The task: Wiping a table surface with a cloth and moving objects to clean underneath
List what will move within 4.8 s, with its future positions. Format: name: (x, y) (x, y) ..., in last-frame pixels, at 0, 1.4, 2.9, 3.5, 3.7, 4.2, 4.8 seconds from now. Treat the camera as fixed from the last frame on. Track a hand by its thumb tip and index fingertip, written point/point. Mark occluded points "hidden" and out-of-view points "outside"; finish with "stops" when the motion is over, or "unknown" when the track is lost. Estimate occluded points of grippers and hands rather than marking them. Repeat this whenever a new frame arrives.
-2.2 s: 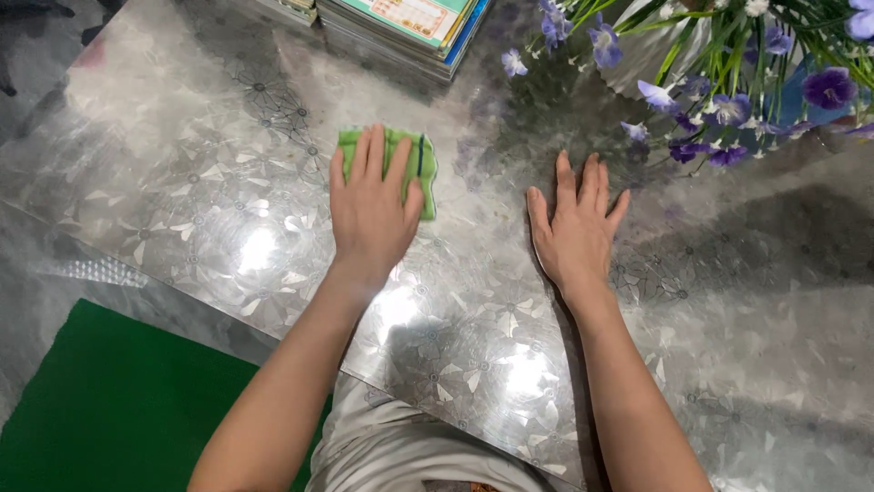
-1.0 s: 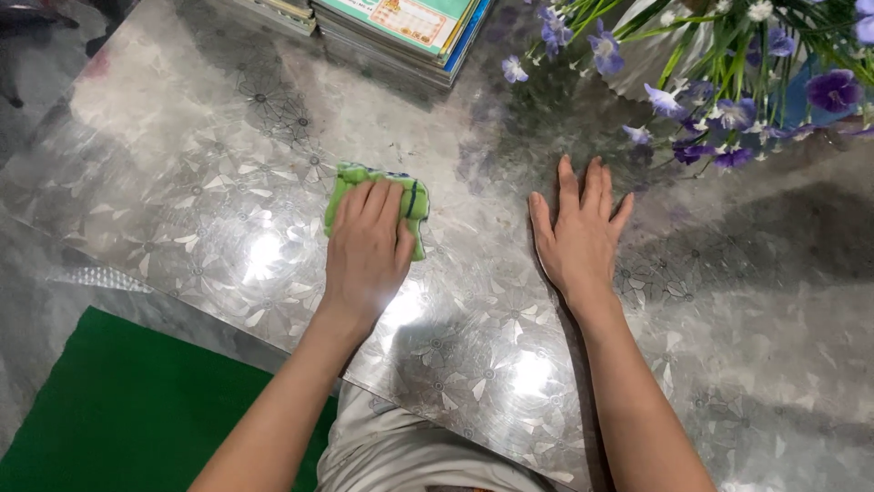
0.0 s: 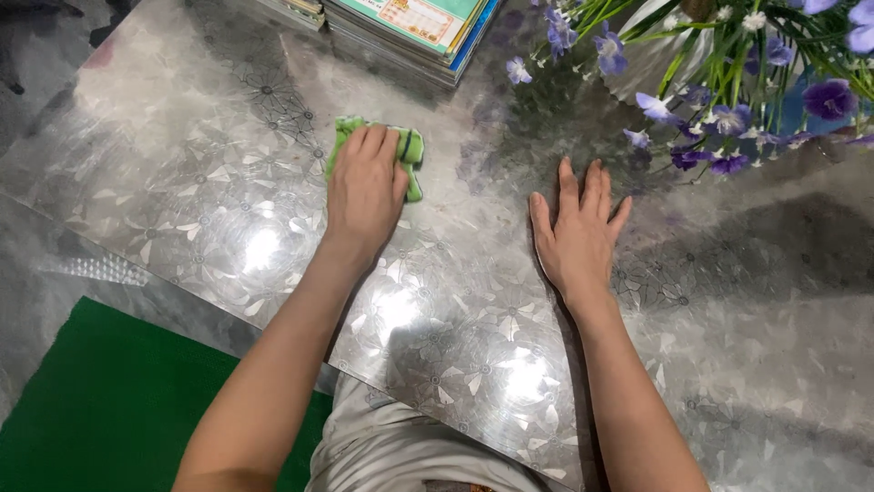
green cloth: (377, 159) (336, 166) (415, 213) (407, 174) (425, 184) (436, 187) (439, 184)
left hand: (394, 164)/(396, 141) (363, 171)/(345, 137) (392, 195)/(399, 181) (356, 120)/(329, 93) stops
right hand: (536, 194)/(565, 162) (536, 194)/(565, 162) (426, 205)/(416, 181) (375, 201)/(386, 159) (413, 194)/(403, 178) (433, 192)/(408, 179) (425, 186)/(405, 170)

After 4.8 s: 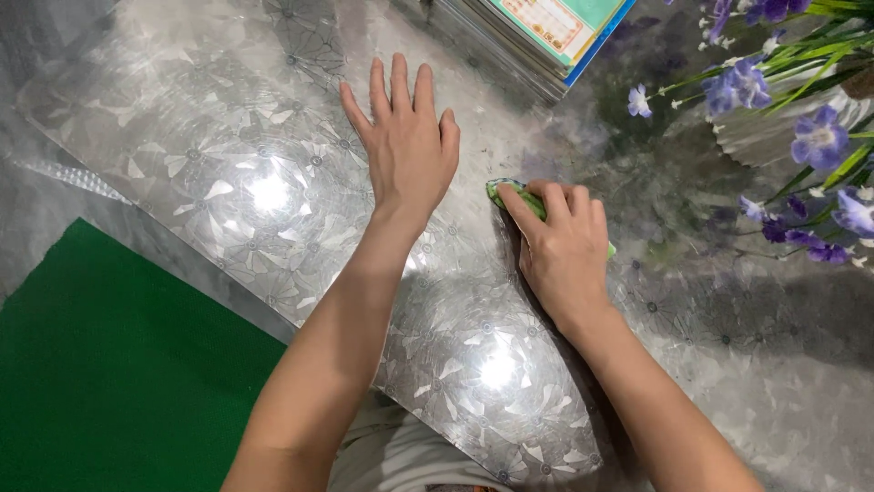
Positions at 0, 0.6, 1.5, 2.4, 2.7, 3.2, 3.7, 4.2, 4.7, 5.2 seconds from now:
green cloth: (538, 212) (543, 206) (535, 190) (544, 208) (541, 194) (531, 183) (533, 182) (530, 179) (541, 193) (528, 188)
left hand: (447, 112)/(427, 70) (446, 111)/(426, 71) (445, 111)/(425, 70) (443, 112)/(424, 71) (444, 111)/(425, 71) (441, 111)/(424, 72) (444, 111)/(426, 70) (444, 114)/(426, 73) (444, 115)/(427, 73) (413, 120)/(422, 77)
right hand: (522, 210)/(503, 188) (535, 206)/(503, 177) (529, 192)/(493, 159) (534, 208)/(499, 175) (530, 197)/(497, 162) (515, 189)/(487, 152) (518, 184)/(490, 150) (515, 181)/(486, 148) (529, 196)/(498, 161) (515, 197)/(481, 162)

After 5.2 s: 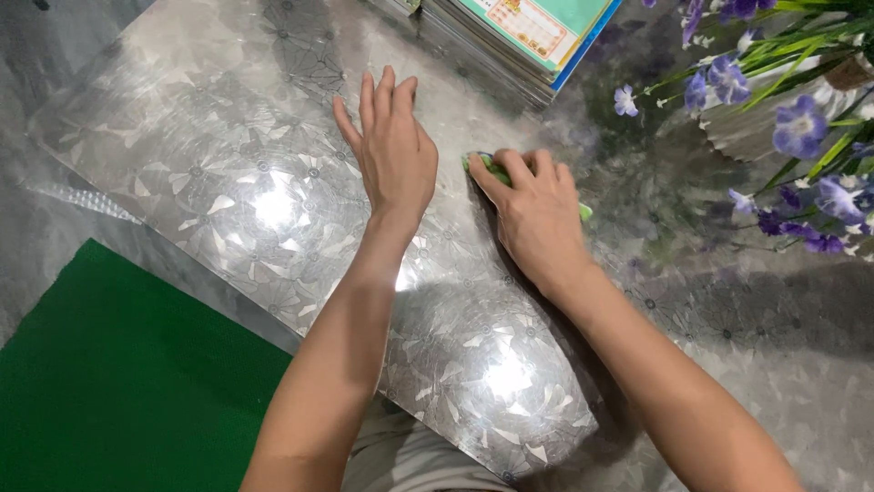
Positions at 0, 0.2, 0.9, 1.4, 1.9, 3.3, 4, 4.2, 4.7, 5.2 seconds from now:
green cloth: (519, 183) (505, 166) (502, 207) (491, 195) (479, 186) (462, 216) (473, 209) (483, 209) (466, 173) (504, 231)
left hand: (406, 122)/(413, 81) (402, 118)/(416, 84) (384, 95)/(402, 74) (379, 95)/(398, 73) (380, 92)/(400, 71) (532, 247)/(521, 204) (528, 236)/(528, 192) (541, 233)/(534, 187) (517, 206)/(520, 162) (560, 270)/(567, 225)
right hand: (507, 192)/(472, 160) (492, 169)/(463, 141) (484, 214)/(454, 180) (480, 204)/(443, 170) (459, 196)/(431, 163) (563, 219)/(591, 183) (565, 221)/(592, 182) (573, 222)/(590, 182) (575, 222)/(591, 183) (585, 227)/(598, 185)

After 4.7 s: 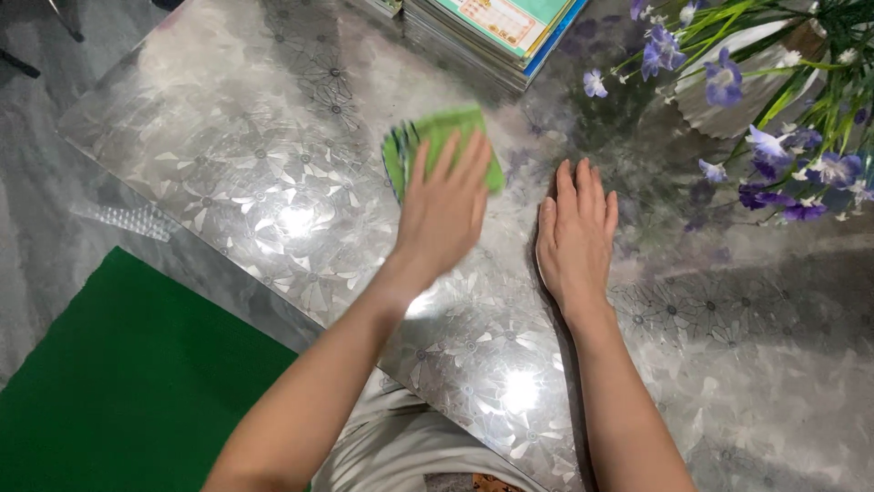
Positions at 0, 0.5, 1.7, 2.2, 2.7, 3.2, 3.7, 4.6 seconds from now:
green cloth: (440, 156) (478, 211) (471, 148) (400, 182) (467, 146) (375, 156) (420, 180) (414, 250)
left hand: (488, 185)/(491, 145) (532, 244)/(540, 204) (528, 177)/(524, 131) (455, 207)/(435, 160) (524, 172)/(511, 123) (430, 173)/(404, 127) (472, 207)/(466, 161) (455, 286)/(465, 235)

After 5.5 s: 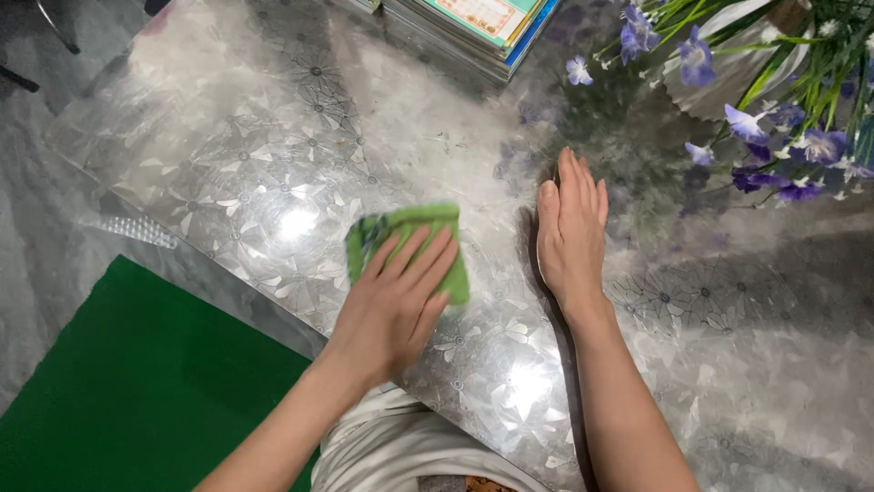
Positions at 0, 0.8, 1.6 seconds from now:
green cloth: (407, 256) (508, 137) (474, 215)
left hand: (449, 300)/(458, 246) (552, 170)/(555, 121) (521, 247)/(533, 202)
right hand: (547, 187)/(563, 152) (595, 177)/(615, 143) (588, 173)/(604, 140)

